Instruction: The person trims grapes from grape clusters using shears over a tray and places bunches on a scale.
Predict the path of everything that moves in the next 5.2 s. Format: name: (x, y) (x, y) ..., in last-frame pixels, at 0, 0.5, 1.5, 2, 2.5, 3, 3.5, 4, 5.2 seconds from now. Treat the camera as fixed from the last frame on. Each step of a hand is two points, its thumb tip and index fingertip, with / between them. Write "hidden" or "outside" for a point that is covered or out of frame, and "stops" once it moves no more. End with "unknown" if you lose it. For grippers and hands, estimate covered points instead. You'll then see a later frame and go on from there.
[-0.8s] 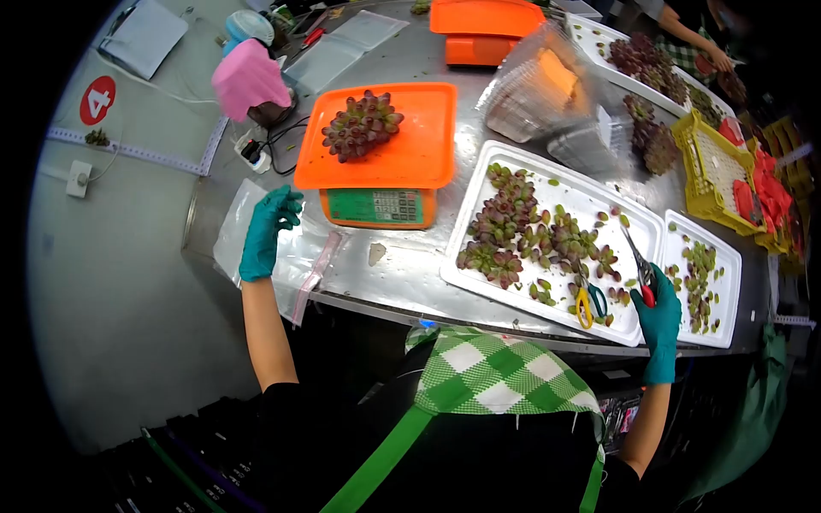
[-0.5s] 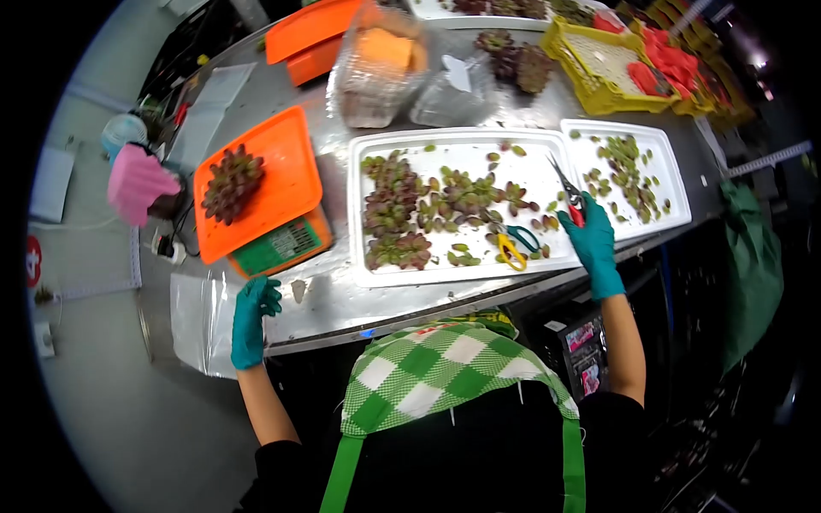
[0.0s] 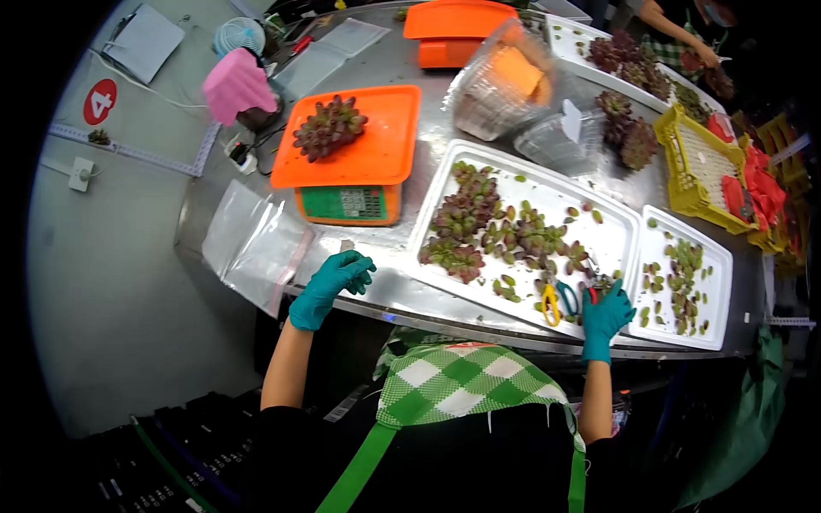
large purple-green grape bunch: (330, 128) (330, 128) (370, 153) (415, 209) (448, 219) (454, 240) (442, 247) (454, 250) (472, 270)
yellow-and-teal-handled scissors: (555, 295) (555, 295) (555, 295) (555, 295) (555, 295) (555, 295) (555, 295) (551, 294) (532, 304)
left hand: (365, 259)/(372, 270) (276, 123)/(285, 117) (325, 159)/(332, 131) (391, 264)/(419, 194) (427, 268)/(431, 180) (392, 193)/(445, 208) (410, 209)/(444, 214) (419, 212)/(448, 220) (451, 232)/(469, 239)
right hand: (586, 291)/(622, 280) (365, 160)/(382, 150) (406, 139)/(370, 123) (471, 193)/(435, 163) (512, 221)/(482, 182) (500, 210)/(458, 185) (515, 236)/(521, 217) (549, 296)/(565, 278) (533, 308)/(538, 289)

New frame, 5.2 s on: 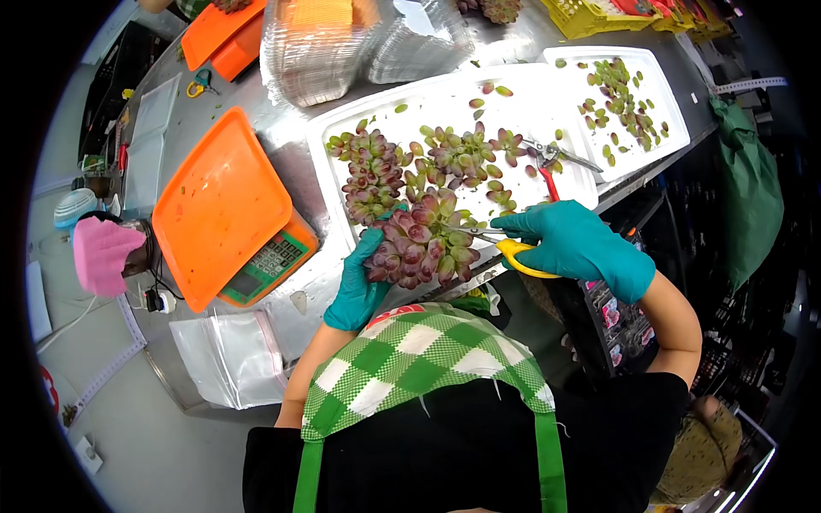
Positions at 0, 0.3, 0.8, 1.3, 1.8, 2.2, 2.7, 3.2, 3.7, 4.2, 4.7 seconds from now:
large purple-green grape bunch: (421, 242) (433, 236) (438, 237) (431, 238) (423, 241) (426, 240) (424, 238) (422, 249) stops
yellow-and-teal-handled scissors: (508, 245) (509, 246) (512, 246) (526, 229) (520, 239) (517, 242) (512, 255) stops
left hand: (374, 231)/(396, 217) (393, 224)/(408, 208) (397, 225)/(413, 212) (384, 221)/(400, 213) (374, 222)/(392, 210) (379, 222)/(396, 208) (377, 223)/(394, 207) (374, 227)/(397, 216) (377, 228)/(401, 216) (369, 225)/(390, 212) (372, 229)/(395, 218)
right hand: (513, 254)/(504, 225) (516, 255)/(511, 226) (519, 255)/(514, 231) (532, 236)/(524, 210) (532, 251)/(525, 218) (529, 256)/(527, 225) (520, 267)/(517, 255) (531, 263)/(530, 248) (535, 268)/(534, 253) (525, 262)/(514, 232) (529, 271)/(509, 235)

